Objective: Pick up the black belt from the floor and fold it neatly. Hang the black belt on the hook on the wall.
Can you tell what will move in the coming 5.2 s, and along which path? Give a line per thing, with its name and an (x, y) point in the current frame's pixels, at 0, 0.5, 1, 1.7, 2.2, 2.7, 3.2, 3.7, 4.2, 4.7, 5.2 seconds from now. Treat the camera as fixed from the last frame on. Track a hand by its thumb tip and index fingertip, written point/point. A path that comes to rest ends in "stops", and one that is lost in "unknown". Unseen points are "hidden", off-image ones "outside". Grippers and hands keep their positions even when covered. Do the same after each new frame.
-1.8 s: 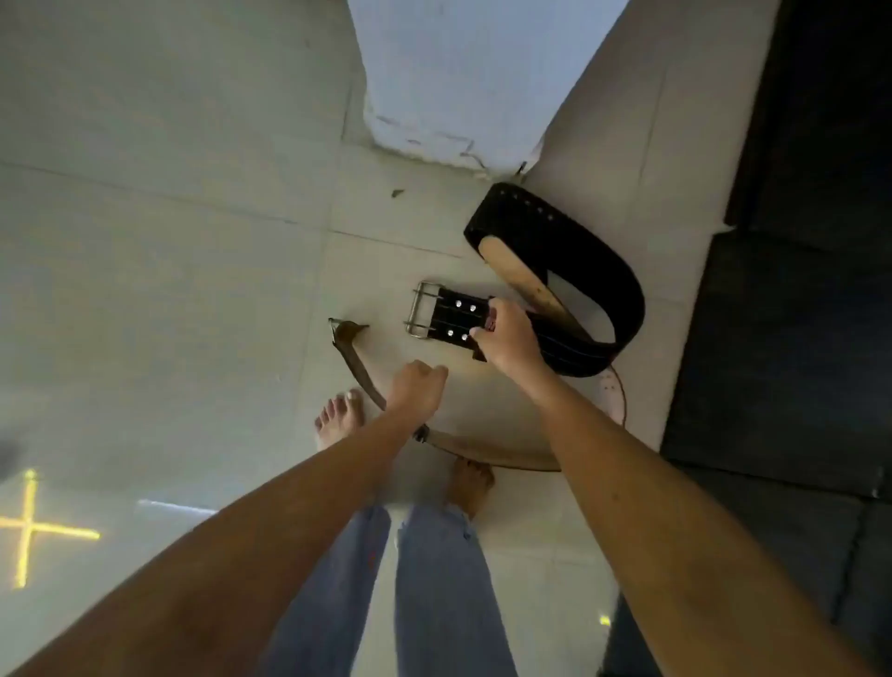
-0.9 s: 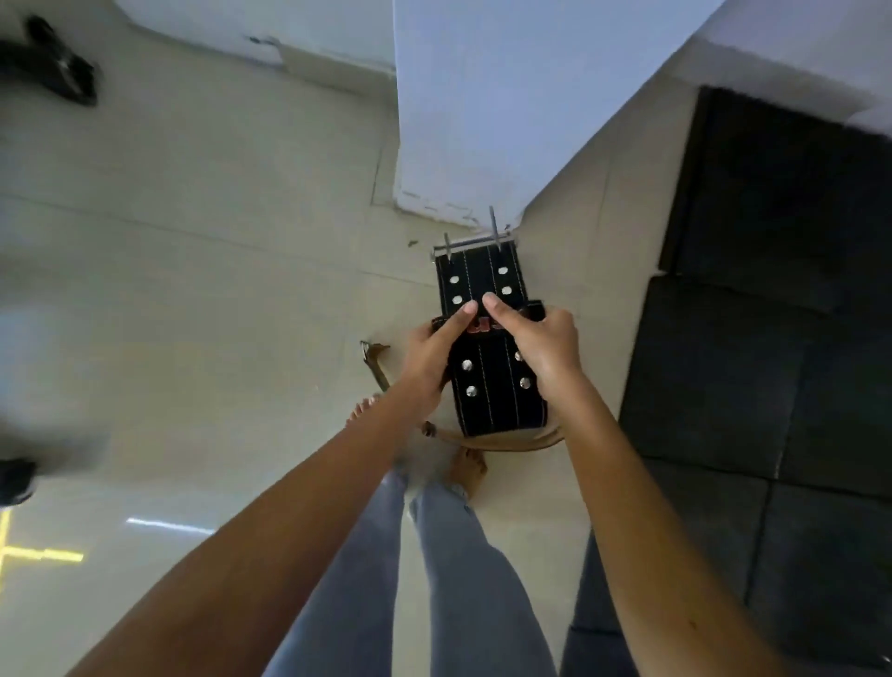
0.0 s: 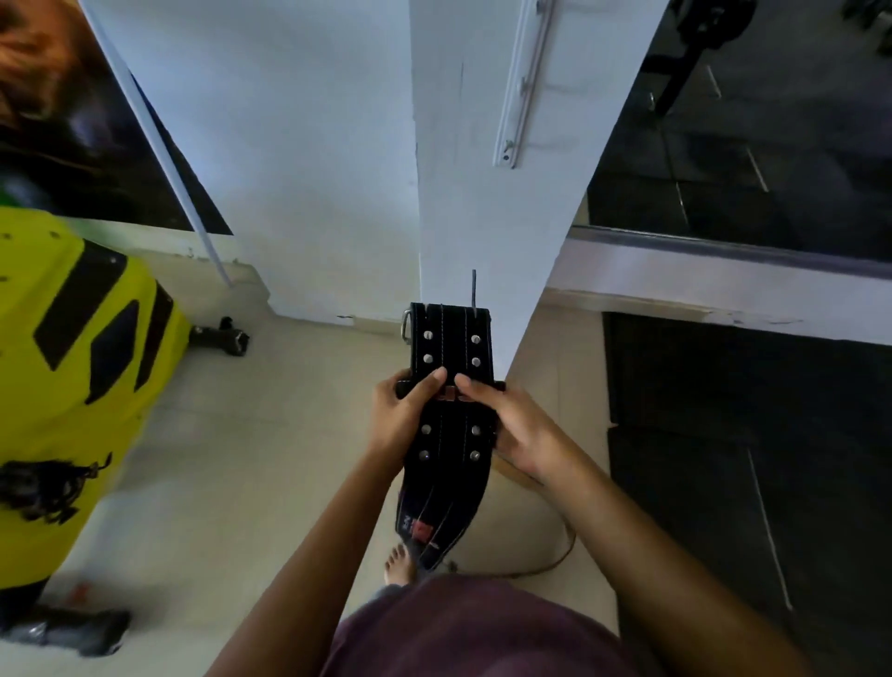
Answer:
wide black USI weightlifting belt: (446, 447) (458, 431) (445, 428) (451, 463) (453, 474) (467, 480) (474, 480) (466, 478) (459, 478) (458, 462) (480, 263)
left hand: (443, 374)/(448, 380) (451, 357)/(456, 363) (434, 346)/(438, 353) (441, 376)/(446, 376) (437, 377)/(440, 379) (452, 434)/(451, 414) (460, 428)/(449, 408) (457, 414)/(449, 392) (424, 394)/(426, 399) (420, 321)/(432, 343) outside
right hand: (452, 395)/(448, 390) (465, 326)/(461, 332) (438, 455)/(437, 425) (455, 395)/(448, 378) (455, 423)/(451, 403) (473, 425)/(464, 415) (478, 421)/(469, 410) (469, 436)/(463, 421) (452, 432)/(445, 412) (482, 327)/(473, 335) outside

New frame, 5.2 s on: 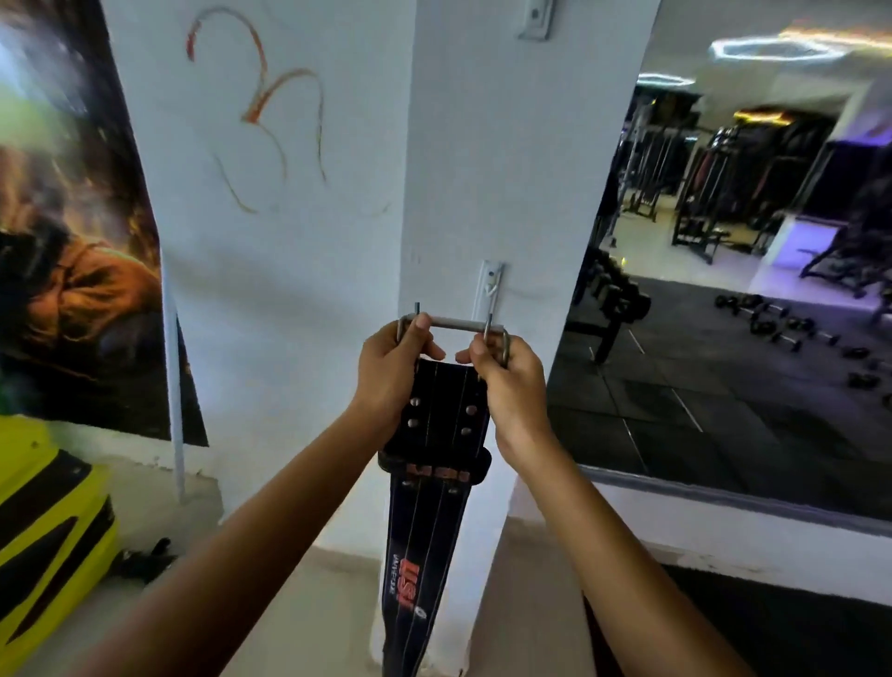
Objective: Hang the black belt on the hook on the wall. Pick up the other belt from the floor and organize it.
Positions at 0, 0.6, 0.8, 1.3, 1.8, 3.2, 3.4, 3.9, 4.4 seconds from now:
wide black USI weightlifting belt: (428, 516) (506, 152) (508, 111) (509, 132) (498, 201) hidden hidden hidden (479, 336)
left hand: (425, 313)/(436, 346) outside outside outside (490, 68)/(473, 22) outside outside outside (446, 570)/(442, 604)
right hand: (476, 339)/(472, 342) outside outside outside (551, 49)/(583, 7) outside outside outside (450, 578)/(448, 602)

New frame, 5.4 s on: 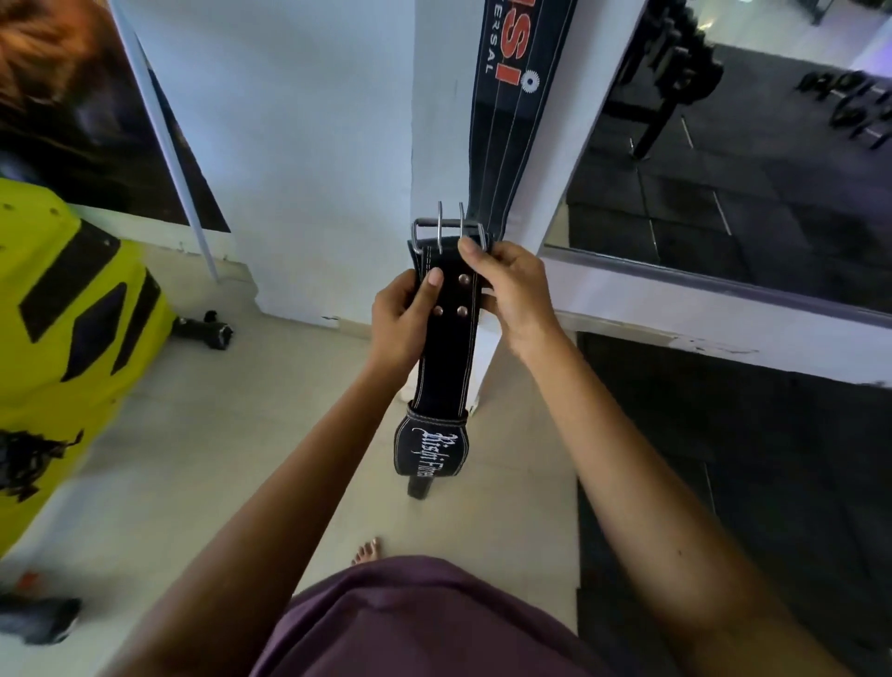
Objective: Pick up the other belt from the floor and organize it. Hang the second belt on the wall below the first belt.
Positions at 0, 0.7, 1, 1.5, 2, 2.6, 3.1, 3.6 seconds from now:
black Rishi Fitness belt with tan lining: (435, 426) (416, 397) (423, 388) (442, 390) (442, 409) (473, 299) outside outside
left hand: (438, 272)/(439, 297) (433, 256)/(419, 268) (430, 336)/(414, 333) (442, 277)/(434, 273) (452, 223)/(425, 164) (495, 65)/(485, 20) unknown
right hand: (460, 248)/(463, 256) (444, 243)/(439, 254) (449, 196)/(454, 228) (454, 230)/(454, 241) (473, 238)/(505, 200) (511, 81)/(547, 19) outside unknown

